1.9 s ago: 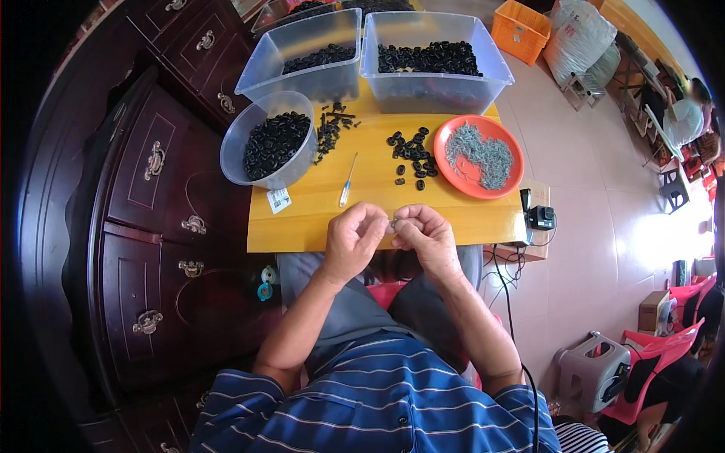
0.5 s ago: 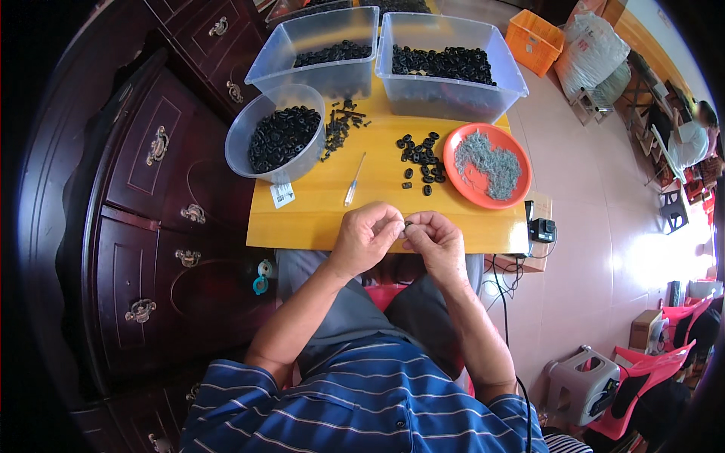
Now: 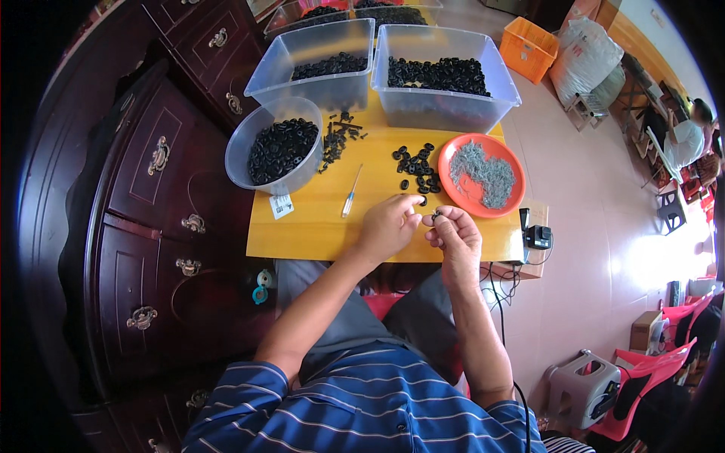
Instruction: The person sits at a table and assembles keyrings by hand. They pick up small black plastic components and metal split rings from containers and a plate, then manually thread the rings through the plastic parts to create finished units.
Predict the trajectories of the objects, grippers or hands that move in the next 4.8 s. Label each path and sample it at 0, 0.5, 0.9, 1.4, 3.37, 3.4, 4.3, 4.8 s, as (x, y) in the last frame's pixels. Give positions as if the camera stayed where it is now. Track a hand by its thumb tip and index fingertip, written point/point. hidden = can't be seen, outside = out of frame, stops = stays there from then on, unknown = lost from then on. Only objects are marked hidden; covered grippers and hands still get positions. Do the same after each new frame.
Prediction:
black oval plastic shell: (436, 215) (449, 211) (446, 209) (448, 210) (413, 227) stops
black oval plastic cap: (423, 202) (418, 208) (415, 214) (451, 261) (396, 224) (396, 225) (399, 223) (407, 226)
left hand: (417, 216)/(418, 199) (420, 213)/(419, 204) (416, 207)/(415, 210) (451, 252)/(451, 249) (392, 226)/(396, 215) (392, 227)/(395, 215) (393, 224)/(396, 215) (399, 226)/(403, 219)
right hand: (441, 217)/(439, 211) (454, 212)/(452, 207) (450, 212)/(449, 206) (451, 214)/(449, 208) (417, 230)/(415, 222) (417, 230)/(415, 223) (414, 232)/(411, 226) (411, 232)/(407, 225)

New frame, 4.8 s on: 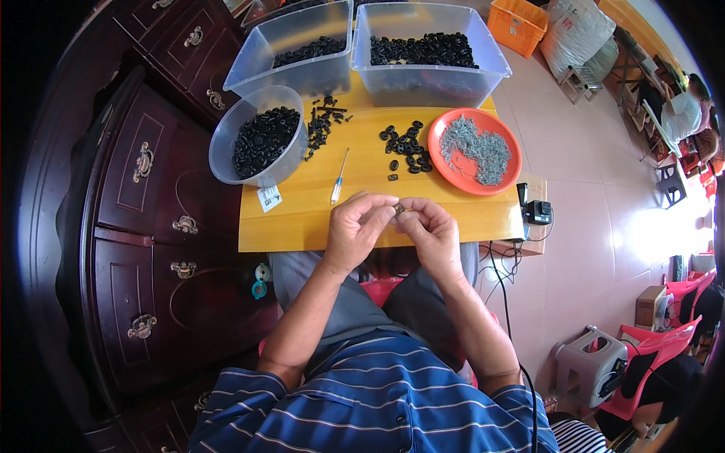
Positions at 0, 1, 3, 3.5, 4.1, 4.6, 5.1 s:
left hand: (390, 209)/(394, 201) (388, 219)/(401, 205) (398, 218)/(406, 205) (330, 86)/(324, 63) (393, 181)/(390, 175) (425, 195)/(424, 194) (446, 157)/(448, 152)
right hand: (403, 214)/(399, 208) (406, 210)/(399, 211) (410, 209)/(404, 215) (397, 219)/(393, 220) (398, 220)/(394, 218) (440, 191)/(426, 195) (436, 191)/(429, 186)

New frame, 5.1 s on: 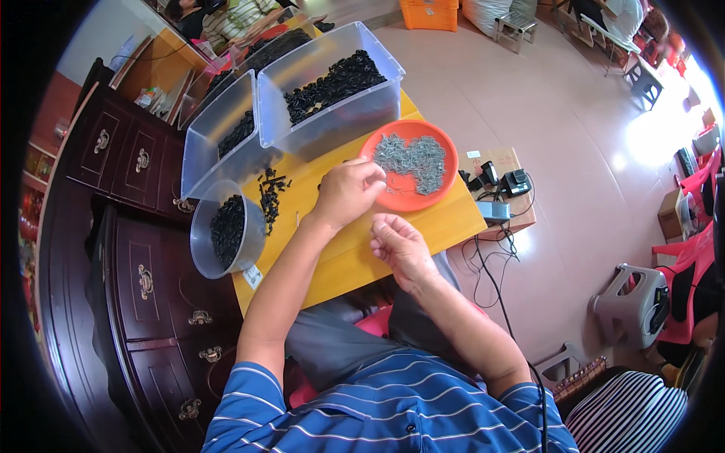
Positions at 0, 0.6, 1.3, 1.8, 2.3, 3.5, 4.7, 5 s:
black oval plastic shell: hidden hidden (359, 246) (356, 250) (358, 250) (373, 230) (367, 237) (355, 250)
black oval plastic cap: hidden hidden hidden hidden hidden (363, 222) (346, 257) (335, 254)
left hand: (379, 185)/(380, 179) (396, 185)/(393, 186) (341, 230)/(341, 226) (343, 253)/(343, 237) (347, 253)/(348, 236) (359, 226)/(359, 221) (343, 262)/(343, 251) (332, 256)/(331, 245)
right hand: (378, 223)/(374, 219) (351, 250)/(347, 249) (362, 245)/(359, 239) (359, 251)/(354, 244) (361, 252)/(358, 246) (378, 228)/(378, 219) (372, 238)/(370, 228) (360, 252)/(356, 243)

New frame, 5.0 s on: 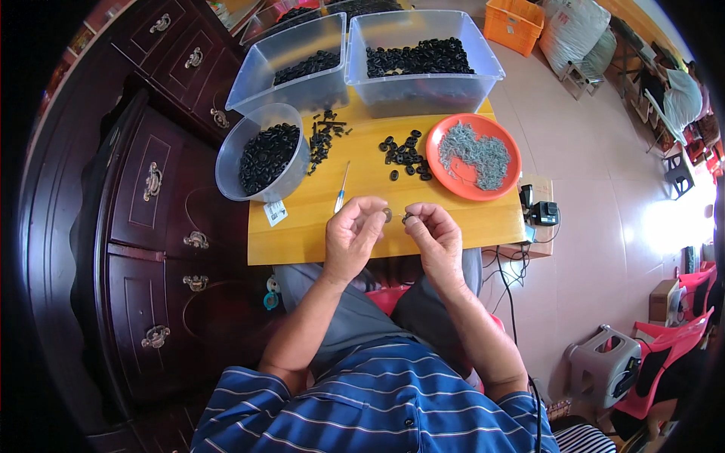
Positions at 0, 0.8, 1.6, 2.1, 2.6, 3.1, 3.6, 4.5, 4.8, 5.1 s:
black oval plastic shell: (407, 217) (426, 208) (426, 206) (403, 221) (399, 223) (397, 221) (404, 220) (407, 218) (402, 221) (391, 225)
black oval plastic cap: (386, 214) (430, 253) (425, 256) (377, 215) (385, 220) (392, 221) hidden hidden hidden hidden
left hand: (383, 215)/(385, 204) (428, 255)/(436, 246) (420, 263)/(430, 249) (379, 225)/(383, 206) (384, 230)/(389, 211) (390, 231)/(398, 211) (405, 228)/(406, 200) (409, 224)/(412, 206) (407, 228)/(412, 207) (395, 235)/(398, 222)
right hand: (411, 221)/(409, 211) (431, 209)/(431, 201) (432, 206)/(430, 198) (408, 221)/(406, 212) (403, 225)/(401, 217) (402, 225)/(399, 221) (413, 215)/(405, 220) (418, 213)/(413, 220) (412, 216)/(407, 223) (402, 226)/(402, 229)

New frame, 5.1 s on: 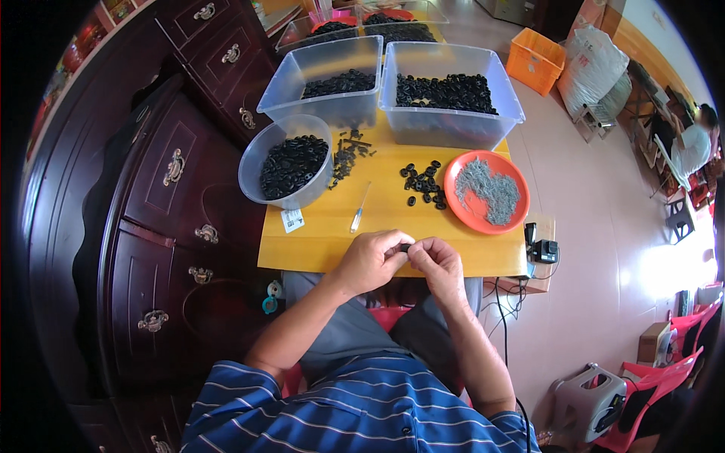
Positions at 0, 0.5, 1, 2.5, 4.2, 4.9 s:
left hand: (406, 257)/(411, 245) (336, 112)/(338, 94) (401, 197)/(411, 176) (395, 280)/(393, 256) (446, 219)/(446, 217) (473, 213)/(473, 209)
right hand: (414, 249)/(413, 252) (490, 321)/(489, 317) unknown

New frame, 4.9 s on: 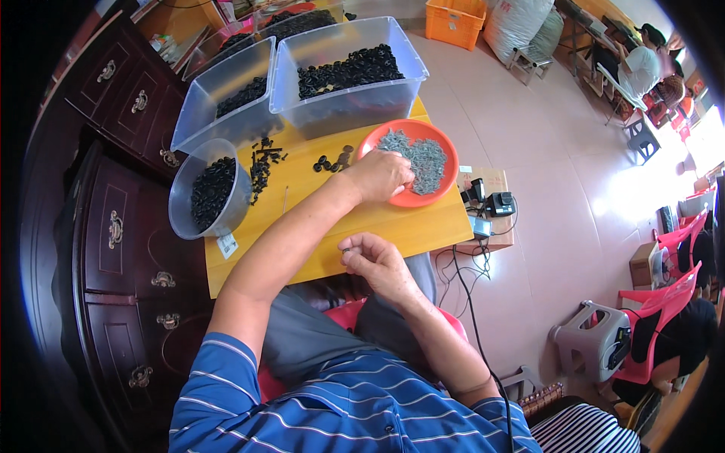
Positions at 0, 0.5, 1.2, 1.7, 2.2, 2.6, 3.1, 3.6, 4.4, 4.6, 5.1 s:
left hand: (402, 187)/(400, 184) (385, 177)/(382, 174) (340, 245)/(344, 231) (338, 244)/(340, 230) (342, 245)/(346, 233) (331, 224)/(334, 198) (338, 202)/(338, 194) (343, 205)/(341, 192) (344, 198)/(340, 192) (341, 194)/(340, 187) (341, 235)/(348, 230)
right hand: (346, 255)/(341, 248) (355, 245)/(353, 236) (358, 247)/(357, 236) stops

